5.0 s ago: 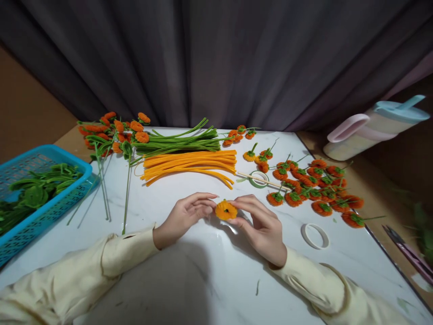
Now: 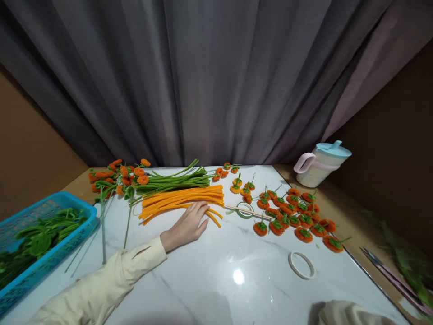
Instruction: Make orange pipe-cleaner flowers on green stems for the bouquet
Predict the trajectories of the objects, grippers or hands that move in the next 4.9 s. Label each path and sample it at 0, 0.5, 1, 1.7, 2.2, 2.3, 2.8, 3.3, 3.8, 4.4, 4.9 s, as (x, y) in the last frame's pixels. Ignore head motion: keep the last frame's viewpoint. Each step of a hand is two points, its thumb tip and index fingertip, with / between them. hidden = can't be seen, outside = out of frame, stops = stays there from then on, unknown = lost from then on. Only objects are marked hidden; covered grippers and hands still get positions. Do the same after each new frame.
orange pipe cleaner: hidden hidden (190, 197) (199, 209) (200, 221) (201, 216) (209, 212) (221, 261) (216, 270) (215, 277) (215, 281)
orange pipe cleaner: hidden hidden (188, 195) (192, 204) (196, 221) (197, 217) (198, 211) (214, 260) (208, 267) (206, 272) (207, 276)
pair of curved orange pipe cleaners: (181, 206) (184, 213) (182, 215) (182, 215) (182, 215) (182, 215) (182, 215) (182, 215) (182, 215) (184, 211) (185, 206)
left hand: (207, 220)/(211, 210) (205, 218)/(210, 220) (199, 206)/(201, 210) (193, 211)/(189, 226) (192, 220)/(208, 222) (193, 218)/(210, 217) (198, 208)/(195, 222) (213, 266)/(215, 266) (195, 226)/(199, 229) (176, 217)/(175, 219) (164, 202)/(166, 204)

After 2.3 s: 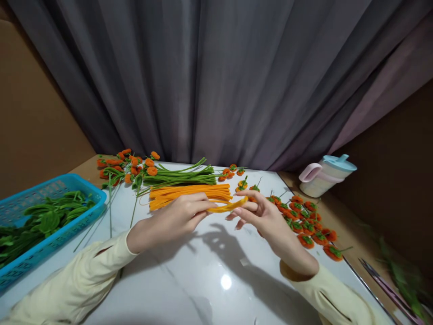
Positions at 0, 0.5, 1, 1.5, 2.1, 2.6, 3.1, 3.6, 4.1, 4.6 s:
orange pipe cleaner: (218, 209) (224, 207) (229, 256) (224, 264) (223, 270) (223, 274) stops
orange pipe cleaner: (213, 209) (213, 204) (223, 255) (216, 260) (215, 265) (215, 269) stops
pair of curved orange pipe cleaners: (201, 206) (201, 206) (201, 206) (201, 206) (197, 204) (196, 200) (197, 200) (196, 201) (190, 196) (189, 196)
bundle of orange pipe cleaners: (189, 191) (189, 191) (189, 191) (189, 191) (189, 191) (189, 191) (191, 191) (189, 192) (183, 191) (180, 189)
left hand: (210, 211)/(225, 211) (214, 201)/(208, 215) (223, 259)/(223, 261) (206, 219)/(207, 224) (185, 211)/(183, 212) (173, 194)/(174, 197) (183, 201)/(186, 190) (179, 199)/(183, 193) (169, 193)/(176, 190) (169, 191)/(175, 188)
right hand: (233, 208)/(234, 197) (252, 194)/(250, 198) (254, 235)/(248, 238) (252, 242)/(246, 240) (252, 245)/(248, 245) stops

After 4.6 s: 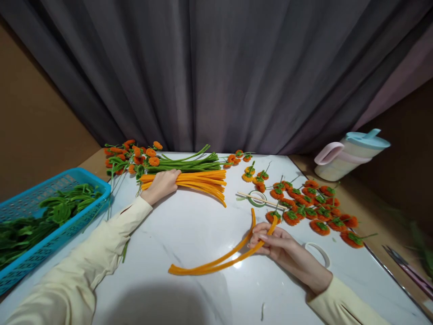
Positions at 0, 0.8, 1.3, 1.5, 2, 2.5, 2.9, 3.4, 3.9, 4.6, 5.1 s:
orange pipe cleaner: (229, 264) (228, 264) (228, 265) (229, 265) (229, 265) (231, 265) (232, 259) (271, 281) (269, 280) (274, 281) (279, 282)
orange pipe cleaner: (220, 260) (220, 260) (220, 261) (220, 261) (220, 261) (224, 262) (223, 254) (223, 245) (227, 262) (184, 256) (178, 248)
pair of curved orange pipe cleaners: (191, 185) (193, 193) (194, 187) (196, 190) (192, 194) stops
bundle of orange pipe cleaners: (183, 179) (190, 186) (190, 181) (191, 183) stops
left hand: (172, 180)/(179, 178) (182, 186)/(187, 184) (184, 185)/(186, 177) (185, 190)/(184, 178) (177, 192)/(178, 182) (229, 260)/(229, 259) (232, 257)/(233, 247) (227, 248)/(232, 243) (192, 256)/(185, 255) (225, 303)/(224, 296) (229, 301)/(230, 277)
right hand: (259, 234)/(256, 233) (259, 234)/(256, 235) (260, 234)/(256, 234) (260, 235)/(257, 235) (260, 234)/(256, 236) (262, 234)/(258, 233) (261, 234)/(256, 229) (260, 232)/(254, 229) (264, 222)/(252, 230) (261, 223)/(249, 218) (260, 226)/(250, 223)

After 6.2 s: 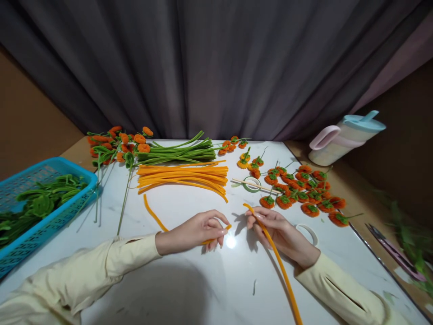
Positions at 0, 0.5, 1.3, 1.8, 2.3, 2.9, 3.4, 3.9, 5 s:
orange pipe cleaner: (279, 260) (237, 209) (261, 278) (251, 271) (248, 270) (259, 272) (249, 274) (250, 276) (246, 277)
orange pipe cleaner: (169, 233) (163, 237) (155, 231) stops
left hand: (229, 230)/(228, 231) (224, 219)/(229, 230) (226, 220)/(219, 242) (224, 223)/(218, 240) (223, 220)/(218, 236) (224, 223)/(218, 238) (222, 227)/(216, 243) stops
right hand: (253, 216)/(248, 218) (244, 218)/(244, 223) (227, 222)/(230, 233) (226, 224)/(229, 236) (225, 225)/(229, 236) (227, 222)/(227, 238) (226, 226)/(227, 240) stops

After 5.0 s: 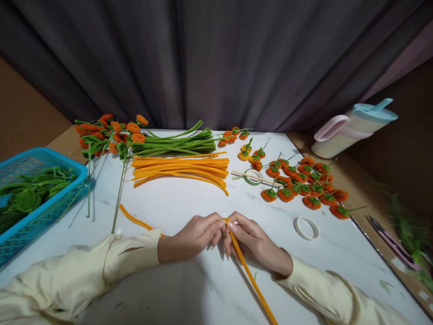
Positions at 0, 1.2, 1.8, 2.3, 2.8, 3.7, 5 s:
orange pipe cleaner: (249, 273) (247, 274) (247, 275) (249, 279) (256, 286) (254, 278) (250, 282)
left hand: (223, 223)/(219, 237) (222, 227)/(214, 241) (223, 230)/(213, 243) (222, 231)/(218, 244) (223, 230)/(215, 242) (222, 234)/(217, 246) (223, 240)/(220, 254)
right hand: (230, 223)/(228, 235) (230, 227)/(227, 239) (229, 231)/(229, 244) (236, 242)/(231, 246) (235, 241)/(229, 245) (228, 229)/(232, 245) (228, 237)/(228, 255)

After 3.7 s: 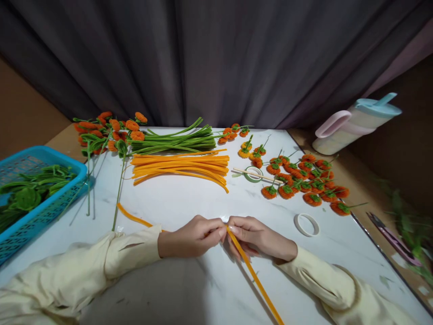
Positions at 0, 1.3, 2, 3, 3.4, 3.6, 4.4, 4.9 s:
right hand: (229, 226)/(232, 241) (228, 234)/(228, 252) (228, 236)/(229, 251) (230, 232)/(232, 250) (230, 234)/(232, 248) (230, 233)/(232, 249) (230, 235)/(232, 249) (231, 237)/(230, 248)

